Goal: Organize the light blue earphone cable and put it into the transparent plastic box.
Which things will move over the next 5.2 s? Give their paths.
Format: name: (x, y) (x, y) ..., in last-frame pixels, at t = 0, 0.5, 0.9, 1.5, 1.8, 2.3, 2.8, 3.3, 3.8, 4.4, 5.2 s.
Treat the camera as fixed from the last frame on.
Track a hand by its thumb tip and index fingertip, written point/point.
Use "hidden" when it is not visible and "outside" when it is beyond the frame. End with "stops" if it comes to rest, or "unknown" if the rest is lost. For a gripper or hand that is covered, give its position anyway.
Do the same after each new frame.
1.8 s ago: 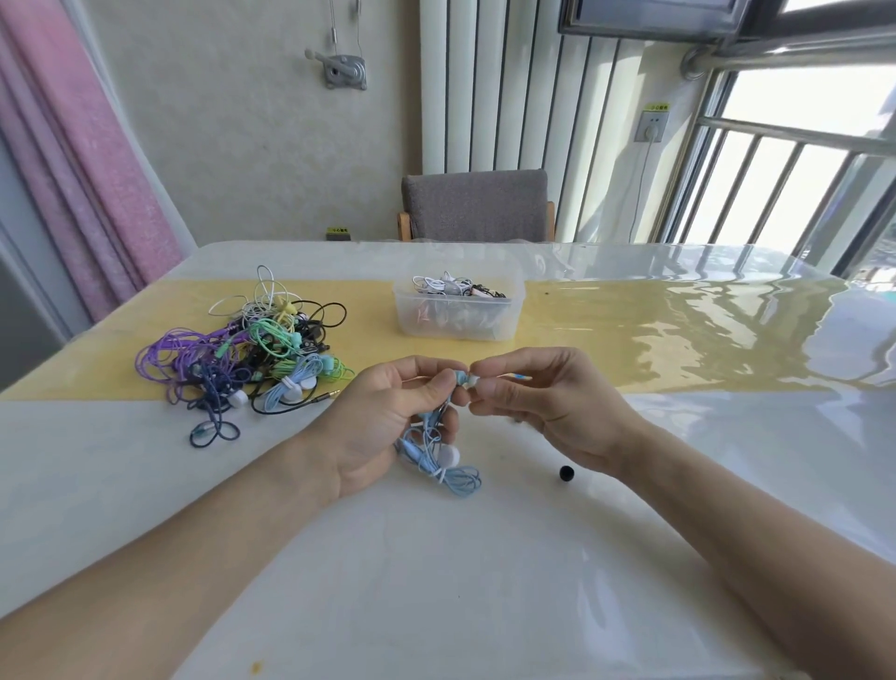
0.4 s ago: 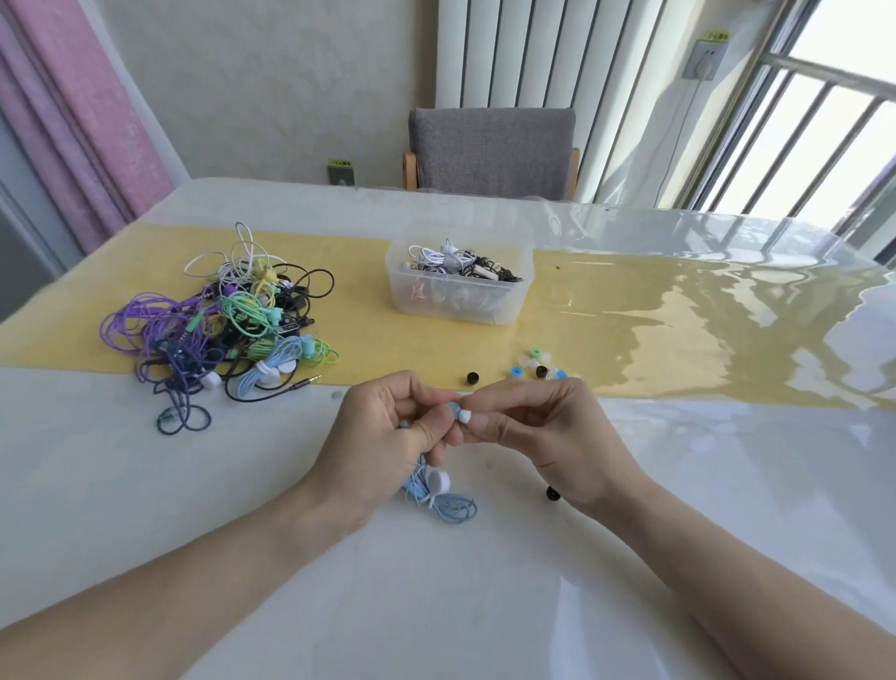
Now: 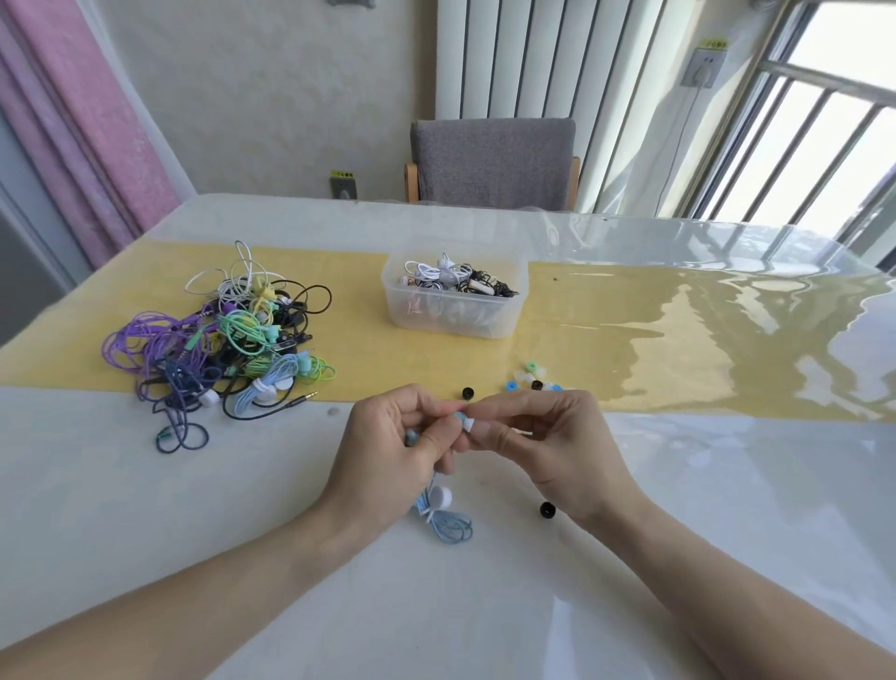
light blue earphones: (437, 502) (446, 483) (441, 475) (444, 448) (434, 449) (434, 445) (438, 442) (437, 448) (432, 442) (433, 434) (450, 439)
white silicone ear tip: (469, 423) (473, 412) (469, 407) (460, 380) (443, 388) (434, 363) (428, 360) (413, 373) hidden hidden hidden
left hand: (457, 417)/(463, 416) (473, 407)/(475, 416) (466, 399)/(474, 407) (452, 385)/(463, 369) (438, 391)/(448, 378) (427, 365)/(432, 364) (425, 363)/(437, 363) (411, 367)/(423, 371) (398, 424)/(440, 378) (415, 414)/(419, 410) (437, 415)/(431, 410)
right hand: (476, 425)/(469, 414) (481, 418)/(477, 405) (478, 415)/(475, 405) (466, 388)/(456, 375) (453, 388)/(451, 372) (521, 342)/(510, 347) (527, 397)/(512, 399) (507, 426)/(503, 429) (513, 418)/(501, 422) (525, 399)/(506, 395) (543, 400)/(526, 393)

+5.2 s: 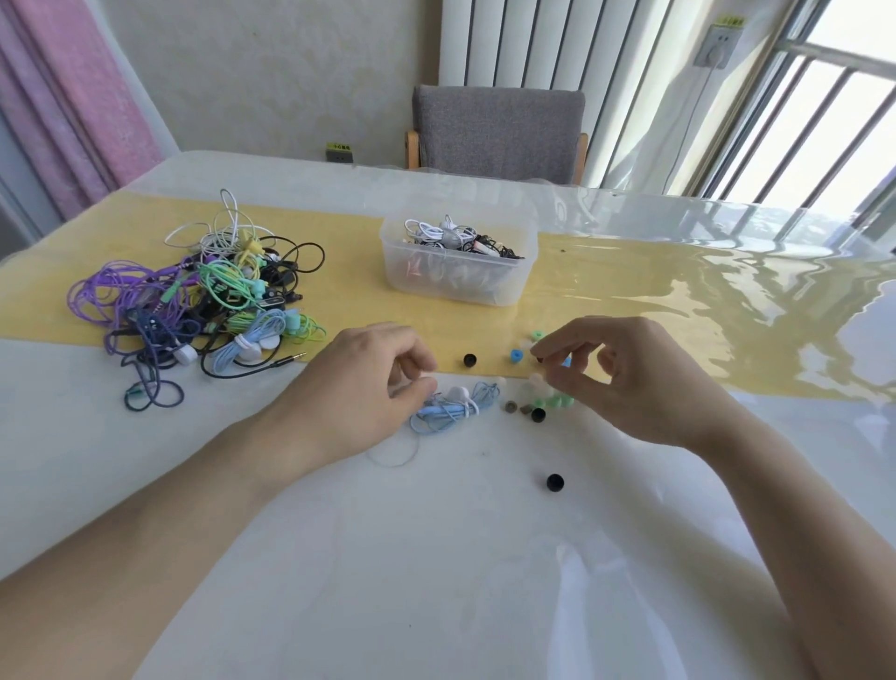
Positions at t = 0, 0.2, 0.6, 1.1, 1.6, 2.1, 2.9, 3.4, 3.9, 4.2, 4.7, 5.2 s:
light blue earphones: (451, 407) (448, 405) (455, 393) (424, 377) (453, 432) (444, 417) (445, 424) (445, 426) (444, 425) (447, 422) (447, 415) (450, 406)
white silicone ear tip: hidden hidden hidden hidden hidden hidden hidden hidden hidden (529, 356) (513, 360) (506, 365)
left hand: (437, 381)/(431, 375) (433, 394)/(432, 386) (433, 371)/(423, 373) (422, 312)/(439, 355) (475, 364)/(487, 406) (470, 379)/(471, 381) (468, 383)/(473, 388) (470, 385)/(474, 392) (469, 381)/(473, 390) (472, 377)/(477, 382) (475, 378)/(478, 377) (455, 385)/(483, 367)
right hand: (553, 368)/(535, 359) (535, 361)/(513, 358) (591, 347)/(569, 346) (585, 361)/(569, 356) (533, 383)/(518, 346) (532, 374)/(526, 354) (551, 390)/(543, 392) (561, 386)/(542, 395) (559, 372)/(559, 380) (534, 361)/(534, 378) (510, 381)/(506, 359) (503, 378)/(503, 370)

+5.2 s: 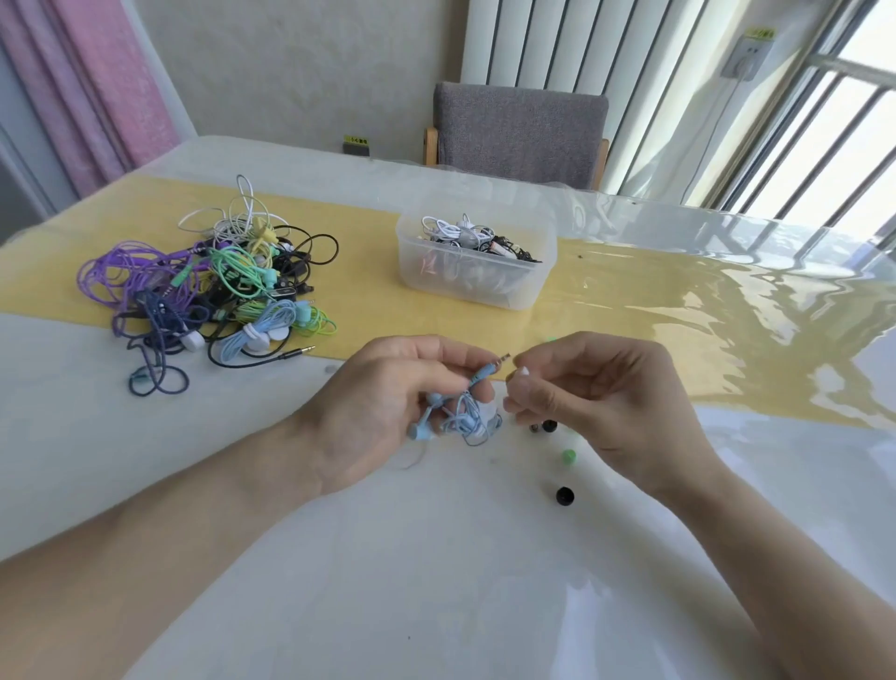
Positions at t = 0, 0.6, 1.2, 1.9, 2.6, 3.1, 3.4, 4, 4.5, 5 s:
light blue earphones: (462, 411) (480, 373) (469, 409) (451, 418) (448, 422) (450, 426) (454, 432) (456, 433) (463, 449) (456, 455)
white silicone ear tip: (522, 372) (527, 368) (516, 358) (497, 380) (495, 376) (489, 383) (486, 389) (488, 386) (487, 388) (488, 395)
left hand: (468, 390)/(498, 372) (464, 365)/(475, 321) (469, 360)/(482, 348) (473, 369)/(458, 327) (477, 362)/(486, 350) (481, 360)/(489, 352) (484, 370)/(493, 363) (491, 371)/(490, 373) (489, 380)/(497, 374) (486, 402)/(503, 387)
right hand: (519, 385)/(518, 377) (516, 381)/(523, 380) (512, 367)/(511, 362) (494, 387)/(493, 384) (501, 394)/(496, 373) (497, 397)/(487, 381) (496, 400)/(485, 387) (493, 404)/(486, 395) (493, 402)/(490, 397) (495, 419)/(500, 410)

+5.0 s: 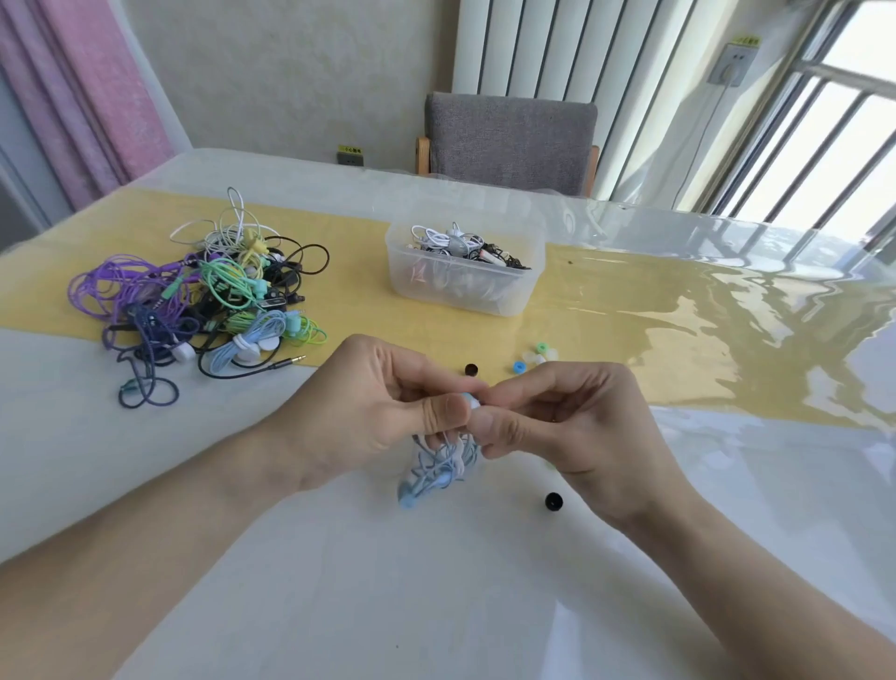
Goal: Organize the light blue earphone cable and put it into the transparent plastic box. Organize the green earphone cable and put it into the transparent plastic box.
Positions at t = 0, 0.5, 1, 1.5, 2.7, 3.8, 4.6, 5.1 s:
light blue earphones: (442, 463) (448, 477) (447, 475) (450, 467) (460, 440) (503, 343) hidden hidden
light blue earphones: (248, 341) (248, 341) (248, 341) (248, 341) (248, 341) (248, 341) (248, 341) (258, 314)
white silicone ear tip: (473, 402) (475, 387) (478, 389) (482, 381) (484, 358) hidden hidden hidden
left hand: (471, 409)/(489, 394) (462, 390)/(486, 392) (468, 390)/(486, 388) (470, 382)/(480, 377) (461, 360)/(474, 338) (425, 315)/(456, 338) (222, 318)/(277, 283) (268, 299)/(280, 297)
right hand: (480, 426)/(486, 417) (488, 395)/(471, 386) (488, 394)/(481, 391) (487, 388)/(486, 385) (484, 398)/(493, 351) (504, 319)/(464, 327) (491, 225)/(509, 244) (418, 234)/(406, 241)

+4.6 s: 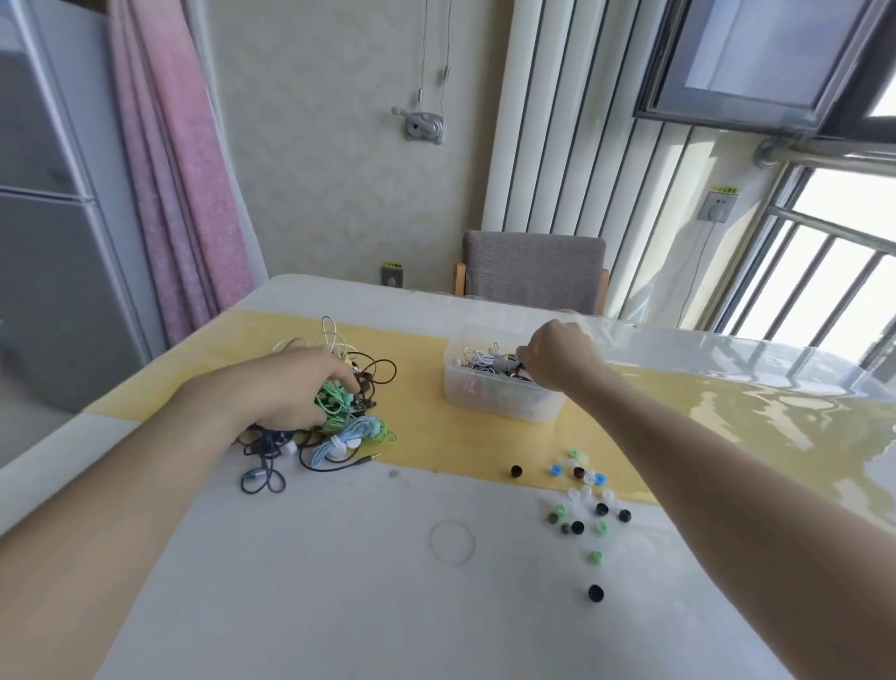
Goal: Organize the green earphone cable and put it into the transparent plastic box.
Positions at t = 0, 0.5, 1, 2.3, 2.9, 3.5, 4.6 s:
light blue earphones: (344, 440) (357, 420) (405, 383) (494, 517) (498, 523) (491, 521) (498, 502)
mint green earphones: (333, 401) (346, 405) (421, 391) (400, 420) stops
left hand: (323, 421)/(364, 394) (361, 408)/(370, 406) (415, 354)/(415, 353) (536, 488)/(511, 464) (528, 514)/(540, 508) (522, 498)/(521, 492) (534, 495)/(517, 474)
right hand: (528, 349)/(543, 365) (478, 362)/(468, 366) (434, 415)/(440, 374) (522, 507)/(513, 503) (537, 507)/(536, 487) (621, 454)/(609, 453) (549, 499)/(552, 485)

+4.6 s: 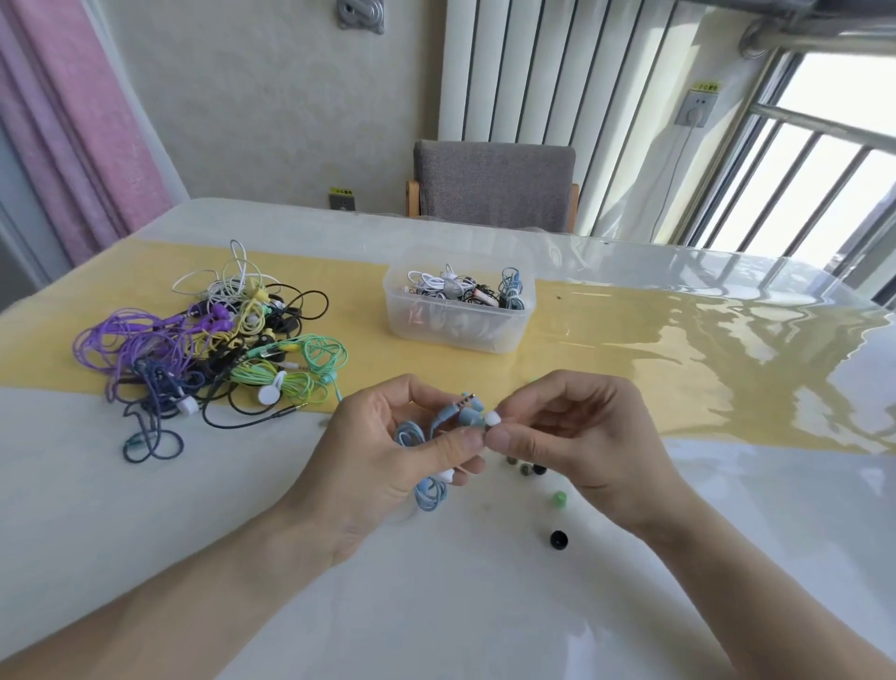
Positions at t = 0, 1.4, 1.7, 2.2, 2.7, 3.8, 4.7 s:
light blue earphones: (433, 456) (434, 491) (432, 512) (437, 505) (431, 443) (426, 465) (426, 492)
white silicone ear tip: (493, 418) (490, 458) (489, 480) (481, 462) (473, 446) (482, 435) (479, 454)
left hand: (482, 441)/(463, 416) (492, 481)/(437, 445) (491, 500)/(437, 465) (489, 481)/(442, 468) (484, 464)/(445, 444) (472, 428)/(464, 436) (474, 457)/(468, 463)
right hand: (500, 445)/(504, 427) (496, 471)/(485, 457) (492, 487)/(484, 474) (483, 448)/(472, 441) (486, 451)/(471, 436) (493, 442)/(485, 430) (492, 455)/(478, 451)

